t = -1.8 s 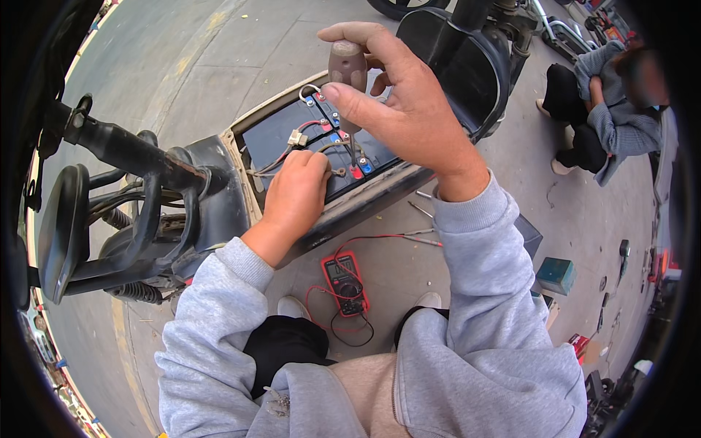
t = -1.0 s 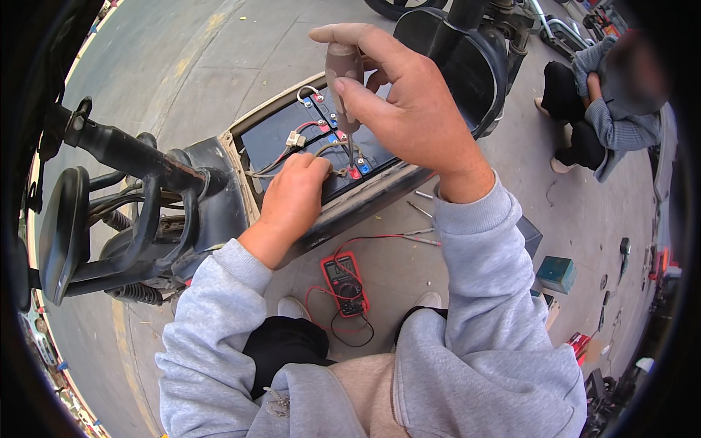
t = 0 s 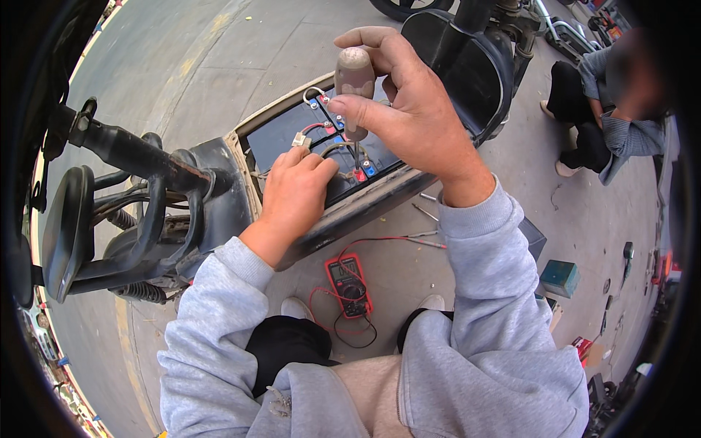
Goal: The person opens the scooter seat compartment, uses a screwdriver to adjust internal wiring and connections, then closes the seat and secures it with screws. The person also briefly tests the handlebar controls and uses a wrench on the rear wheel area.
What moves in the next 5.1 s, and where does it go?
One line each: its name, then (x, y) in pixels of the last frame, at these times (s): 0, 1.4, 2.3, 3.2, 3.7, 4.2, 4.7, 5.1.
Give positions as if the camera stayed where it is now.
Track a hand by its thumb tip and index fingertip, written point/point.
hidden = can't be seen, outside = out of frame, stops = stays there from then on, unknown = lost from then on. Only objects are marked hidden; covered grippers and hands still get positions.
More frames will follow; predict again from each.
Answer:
brown-handled screwdriver: (355, 103) (355, 102) (360, 101) (355, 94) (341, 92) (352, 103) (355, 100) (349, 103)
right hand: (335, 99)/(339, 45) (336, 98)/(349, 56) (341, 94)/(350, 60) (353, 98)/(335, 53) (327, 104)/(335, 53) (336, 111)/(330, 58) (353, 111)/(334, 52) (349, 115)/(334, 56)

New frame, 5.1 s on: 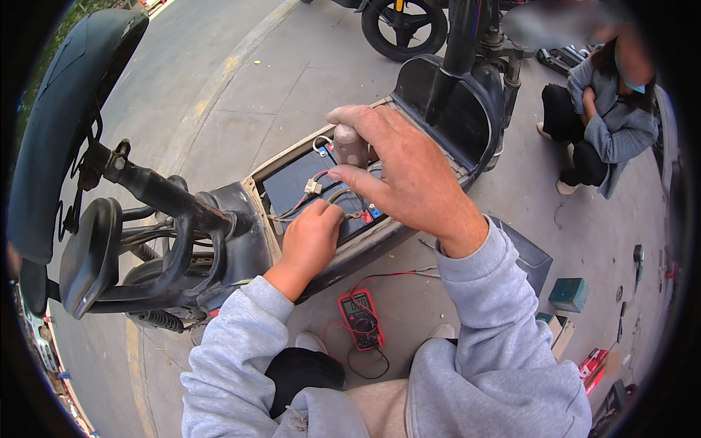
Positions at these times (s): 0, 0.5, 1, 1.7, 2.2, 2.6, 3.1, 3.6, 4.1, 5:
brown-handled screwdriver: (353, 157) (337, 153) (335, 153) (329, 153) (334, 158) (352, 152) (360, 152) (360, 150) (360, 162) (331, 156)
left hand: (338, 222)/(338, 218) (334, 220)/(336, 213) (331, 222)/(337, 209) (334, 219)/(341, 207) (337, 220)/(342, 210) (339, 218)/(339, 215) (346, 218)/(345, 214) (347, 221)/(350, 217) stops
right hand: (353, 166)/(338, 116) (334, 171)/(326, 122) (334, 166)/(327, 117) (325, 172)/(317, 123) (328, 176)/(322, 118) (354, 158)/(339, 107) (361, 155)/(348, 97) (364, 156)/(350, 101) (372, 152)/(349, 110) (332, 162)/(327, 129)

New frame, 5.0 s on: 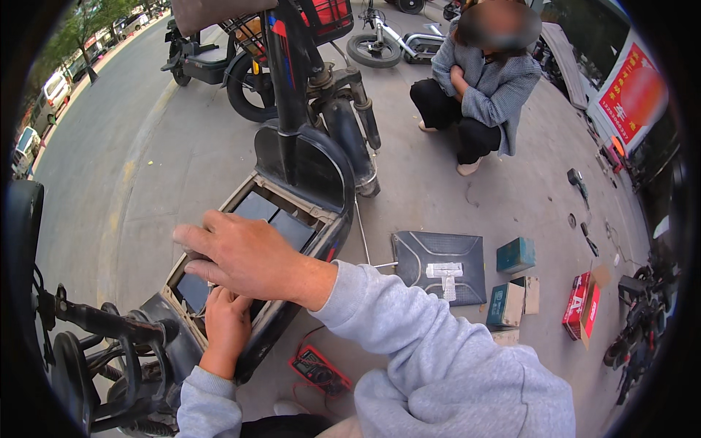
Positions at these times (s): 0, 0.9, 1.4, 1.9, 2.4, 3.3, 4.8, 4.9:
brown-handled screwdriver: (199, 258) hidden hidden hidden hidden (224, 256) (215, 255) (213, 259)
right hand: (202, 263)/(188, 237) (197, 259)/(181, 230) (196, 263)/(170, 232) (195, 265)/(176, 235) (189, 264)/(172, 239) (206, 252)/(196, 221) (214, 243)/(185, 213) (213, 249)/(182, 222)

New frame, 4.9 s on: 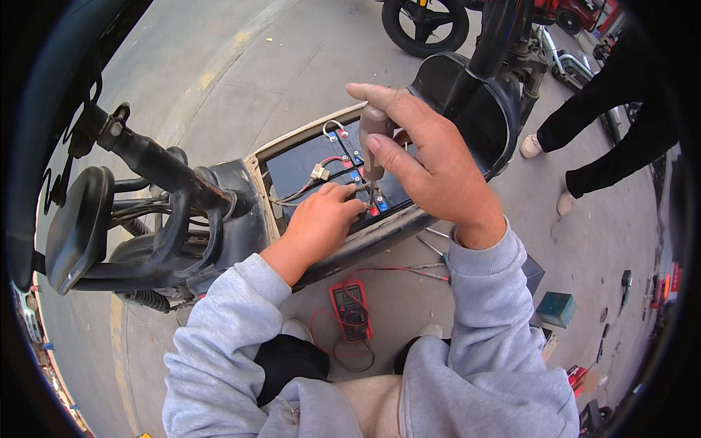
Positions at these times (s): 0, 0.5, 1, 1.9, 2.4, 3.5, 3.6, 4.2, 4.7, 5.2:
brown-handled screwdriver: (373, 151) (380, 148) (373, 156) (374, 138) (380, 139) (369, 131) (364, 132) (373, 168) (372, 164) (357, 151)
left hand: (351, 220)/(363, 207) (351, 221)/(365, 208) (347, 221)/(363, 208) (346, 221)/(363, 208) (349, 220)/(363, 205) (346, 220)/(363, 207) (348, 220)/(363, 207) (354, 215)/(361, 188) stops
right hand: (379, 140)/(360, 92) (364, 137)/(365, 100) (365, 139)/(356, 107) (349, 148)/(348, 96) (363, 136)/(364, 100) (348, 133)/(346, 101) (341, 135)/(340, 113) (371, 89)/(367, 139) (363, 110)/(371, 151) (320, 130)/(335, 155)

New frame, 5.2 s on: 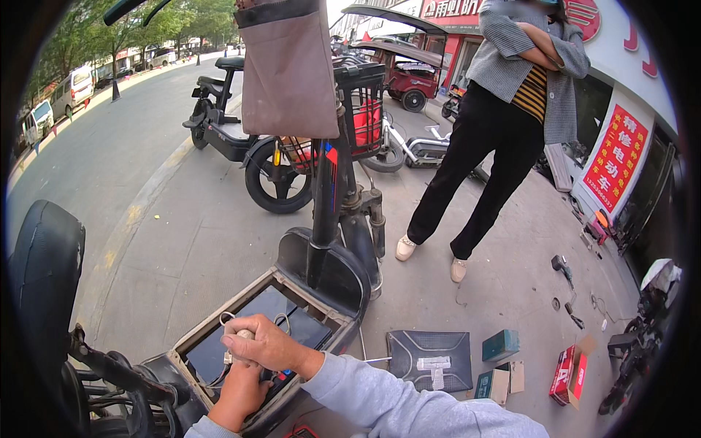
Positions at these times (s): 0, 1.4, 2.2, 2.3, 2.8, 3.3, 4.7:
brown-handled screwdriver: (248, 345) (259, 335) (386, 287) (387, 287) (407, 279) (388, 286) (393, 303)
left hand: (272, 388)/(268, 356) (269, 384)/(267, 357) (260, 383)/(258, 360) (261, 383)/(259, 361) (248, 384)/(241, 363) (259, 389)/(249, 373) (293, 403)/(256, 382)
right hand: (217, 339)/(234, 351) (222, 318)/(237, 328) (396, 231)/(389, 255) (399, 231)/(390, 253) (442, 228)/(424, 249) (427, 231)/(411, 254) (419, 253)/(411, 273)

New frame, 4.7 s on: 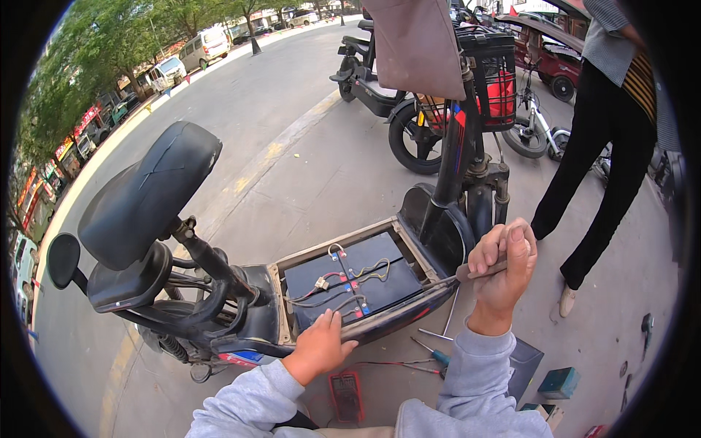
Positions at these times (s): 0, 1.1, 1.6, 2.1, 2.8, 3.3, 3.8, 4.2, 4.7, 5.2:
brown-handled screwdriver: (478, 270) (435, 253) (443, 266) (445, 271) (520, 288) (529, 335) (519, 307) (537, 307) stops
taped dark footboard cover: (522, 367) (522, 367) (522, 367) (522, 367) (522, 367) (522, 367) (522, 367) (501, 345) (501, 346) (526, 324)
left hand: (355, 343)/(335, 313) (340, 351)/(337, 316) (339, 348)/(336, 315) (341, 348)/(337, 318) (332, 347)/(332, 314) (317, 346)/(320, 314) (312, 347)/(313, 314) (311, 350)/(311, 316) (309, 347)/(310, 315) (319, 340)/(321, 308)
right hand: (516, 228)/(504, 247) (472, 223)/(467, 241) (498, 221)/(487, 242) (505, 221)/(489, 240) (558, 245)/(544, 256) (530, 337)/(537, 328) (510, 322)/(508, 314) (493, 328)/(501, 327) (490, 328)/(499, 334) (496, 306)/(508, 319)

